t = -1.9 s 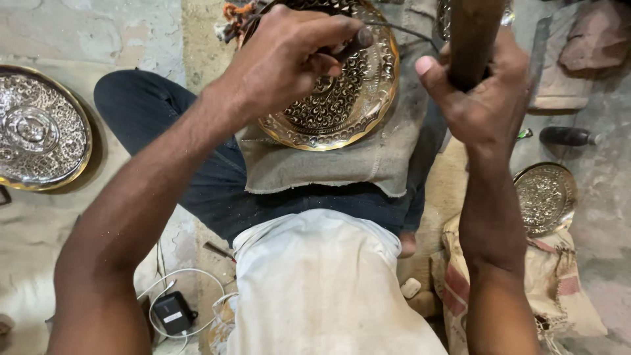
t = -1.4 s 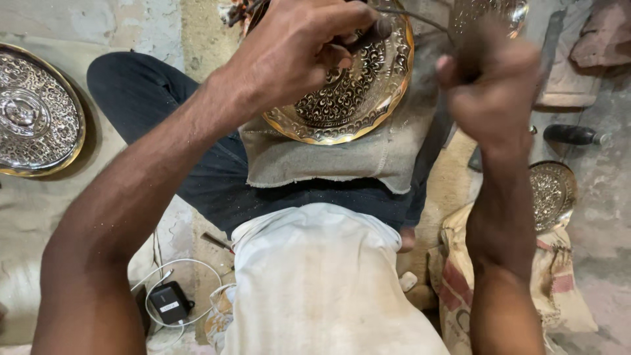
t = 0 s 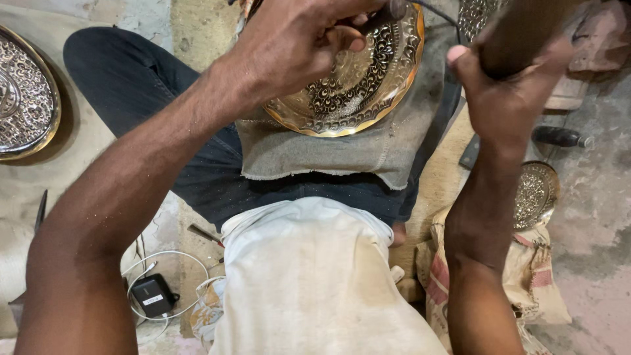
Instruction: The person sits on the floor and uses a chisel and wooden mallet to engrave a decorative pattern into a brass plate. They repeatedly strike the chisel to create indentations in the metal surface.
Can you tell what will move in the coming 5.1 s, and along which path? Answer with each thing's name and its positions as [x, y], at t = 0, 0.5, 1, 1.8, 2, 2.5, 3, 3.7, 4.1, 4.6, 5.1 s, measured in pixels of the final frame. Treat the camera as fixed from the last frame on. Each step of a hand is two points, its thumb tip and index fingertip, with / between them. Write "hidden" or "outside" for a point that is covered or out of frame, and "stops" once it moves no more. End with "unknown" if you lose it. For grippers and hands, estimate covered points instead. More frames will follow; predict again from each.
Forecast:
metal chisel: [385, 17] [375, 15] [361, 48] [353, 63] [363, 56] [375, 48] [386, 54] [388, 64] [373, 98] [371, 102] [381, 99]
wooden mallet stick: [523, 35] [510, 33] [463, 93] [391, 110] [417, 108] [433, 110] [421, 110] [419, 130] [433, 144] [404, 146] [488, 206]
left hand: [356, 30]/[380, 5] [339, 25]/outside [335, 58]/[371, 32] [329, 62]/[361, 49] [340, 64]/[369, 39] [353, 60]/[387, 32] [364, 63]/[396, 42] [363, 73]/[395, 58] [347, 90]/[377, 86] [296, 92]/[318, 90] [368, 90]/[394, 82]
right hand: [478, 65]/[474, 41] [459, 61]/[459, 49] [408, 157]/[425, 125] [355, 186]/[367, 168] [378, 180]/[385, 164] [391, 172]/[401, 152] [377, 182]/[391, 166] [389, 195]/[397, 179] [371, 204]/[379, 191] [360, 214]/[373, 196] [391, 224]/[392, 204]

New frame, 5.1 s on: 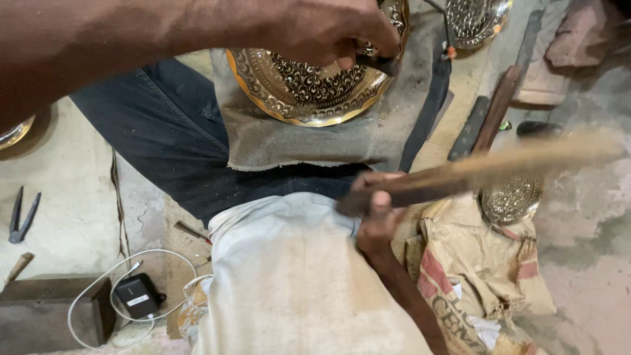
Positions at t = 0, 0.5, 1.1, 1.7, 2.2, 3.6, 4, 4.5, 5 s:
metal chisel: [376, 64] [379, 65] [382, 70] hidden hidden [285, 1] [288, 5] [290, 3] outside
wooden mallet stick: [480, 173] [399, 125] [414, 130] [506, 102] [449, 17] outside outside outside outside
left hand: [363, 55]/[389, 47] [365, 60]/[388, 53] [366, 68]/[390, 61] [345, 182]/[460, 189] [371, 280]/[423, 298] [312, 15]/outside [318, 13]/outside [316, 17]/[305, 1] [310, 16]/outside
right hand: [385, 193]/[385, 175] [354, 189]/[361, 176] [369, 190]/[378, 170] [413, 168]/[431, 154] [399, 65]/[447, 41] outside outside outside outside

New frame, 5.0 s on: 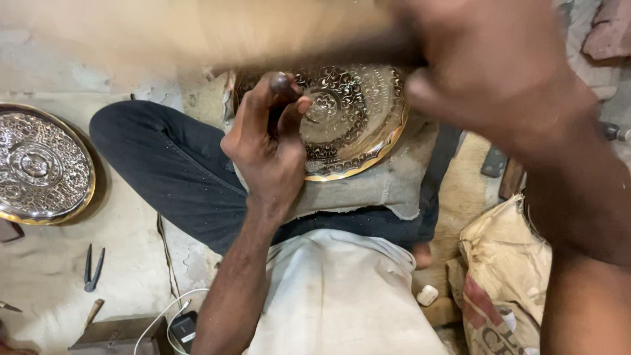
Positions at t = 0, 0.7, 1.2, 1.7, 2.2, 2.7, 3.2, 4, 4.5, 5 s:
metal chisel: [281, 91] [270, 114] [286, 93] [303, 70] [307, 71] [311, 73] [311, 73] [312, 74] [317, 79] [323, 72]
wooden mallet stick: [246, 32] [292, 66] [323, 51] [360, 48] [419, 57] [425, 66] [339, 70] [494, 78] [372, 72] [409, 80]
left hand: [297, 100]/[288, 82] [301, 99]/[299, 83] [312, 83]/[301, 55] [311, 84]/[305, 65] [311, 84]/[306, 56] [308, 87]/[311, 63] [306, 94]/[314, 60] [313, 85]/[310, 59] [310, 84]/[312, 58] [315, 83]/[317, 65]
right hand: [420, 58]/[407, 21] [425, 94]/[429, 46] [410, 125]/[417, 14] [409, 138]/[401, 51] [412, 137]/[412, 64] [403, 135]/[431, 55] [395, 143]/[423, 58] [431, 135]/[476, 73] [426, 132]/[453, 63] [430, 139]/[466, 78]

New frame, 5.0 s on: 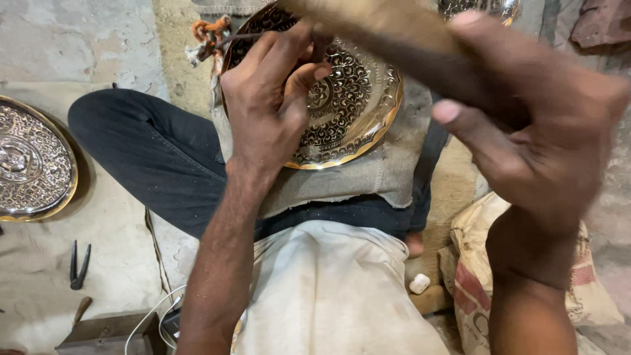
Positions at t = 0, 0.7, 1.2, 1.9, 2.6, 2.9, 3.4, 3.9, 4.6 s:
metal chisel: [320, 45] [325, 44] [320, 57] [298, 66] [299, 82] [316, 55] [331, 53] [340, 55] [359, 60]
wooden mallet stick: [409, 47] [448, 57] [394, 61] [366, 40] [337, 46] [402, 30] [446, 42] [435, 41] [507, 46]
left hand: [312, 58]/[315, 38] [306, 67]/[323, 28] [293, 75]/[331, 32] [317, 75]/[313, 53] [323, 70]/[313, 46] [328, 70]/[321, 52] [328, 77]/[330, 46] [341, 72]/[340, 53] [350, 86]/[350, 54]
right hand: [429, 109]/[466, 42] [427, 118]/[457, 51] [427, 124]/[470, 62] [423, 110]/[442, 18] [441, 108]/[447, 15] [469, 100]/[486, 18] [448, 104]/[458, 1] [468, 124]/[484, 50] [477, 123]/[509, 79]

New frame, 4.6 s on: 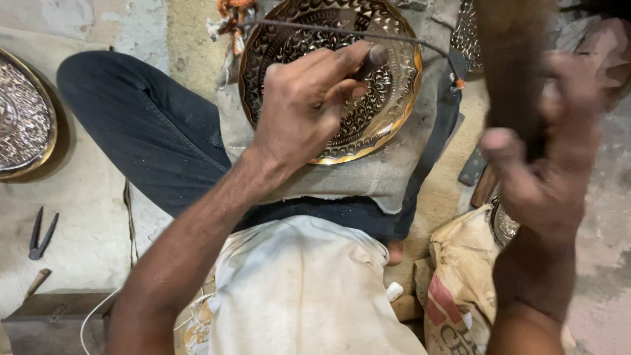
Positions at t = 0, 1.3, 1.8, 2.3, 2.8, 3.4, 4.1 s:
metal chisel: [372, 61] [381, 92] [387, 105] [383, 116] [385, 131] [377, 140] [363, 148]
wooden mallet stick: [513, 69] [428, 121] [494, 162] [419, 148] [475, 186] [449, 190] [393, 179]
left hand: [359, 85]/[364, 54] [357, 98]/[394, 72] [351, 103]/[401, 86] [359, 114]/[396, 100] [357, 131]/[397, 117] [353, 136]/[394, 127] [350, 137]/[380, 138]
right hand: [476, 137]/[510, 100] [429, 205]/[462, 173] [417, 225]/[436, 198] [395, 234]/[408, 215] [393, 246]/[403, 231] [378, 249]/[383, 235] [367, 244]/[373, 229]

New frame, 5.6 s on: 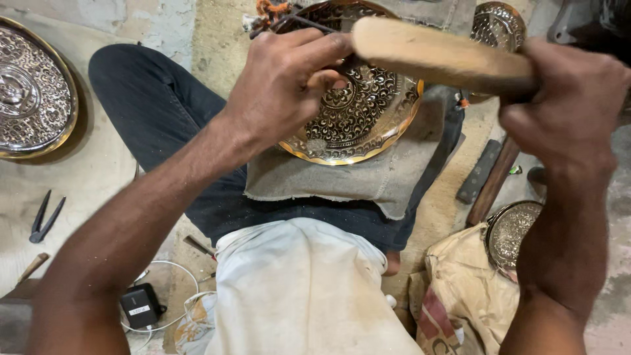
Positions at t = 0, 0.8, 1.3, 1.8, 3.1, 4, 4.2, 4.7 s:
metal chisel: [346, 63] [323, 21] [339, 17] [322, 19] [257, 57] [251, 90] [251, 93] [256, 110]
wooden mallet stick: [446, 59] outside outside outside outside [323, 33] [321, 42] [313, 58]
left hand: [342, 75]/[357, 47] [319, 43]/[328, 8] [322, 45]/[336, 13] [318, 33]/outside [273, 54]/[278, 40] [267, 90]/[263, 79] [272, 92]/[259, 76] [269, 107]/[269, 96]
right hand: [509, 83]/[522, 84] [501, 12]/[517, 14] [473, 18]/[496, 7] [489, 16]/[489, 6] [458, 9]/outside [419, 41]/[399, 7] [420, 49]/[402, 16] [403, 50]/[391, 32]

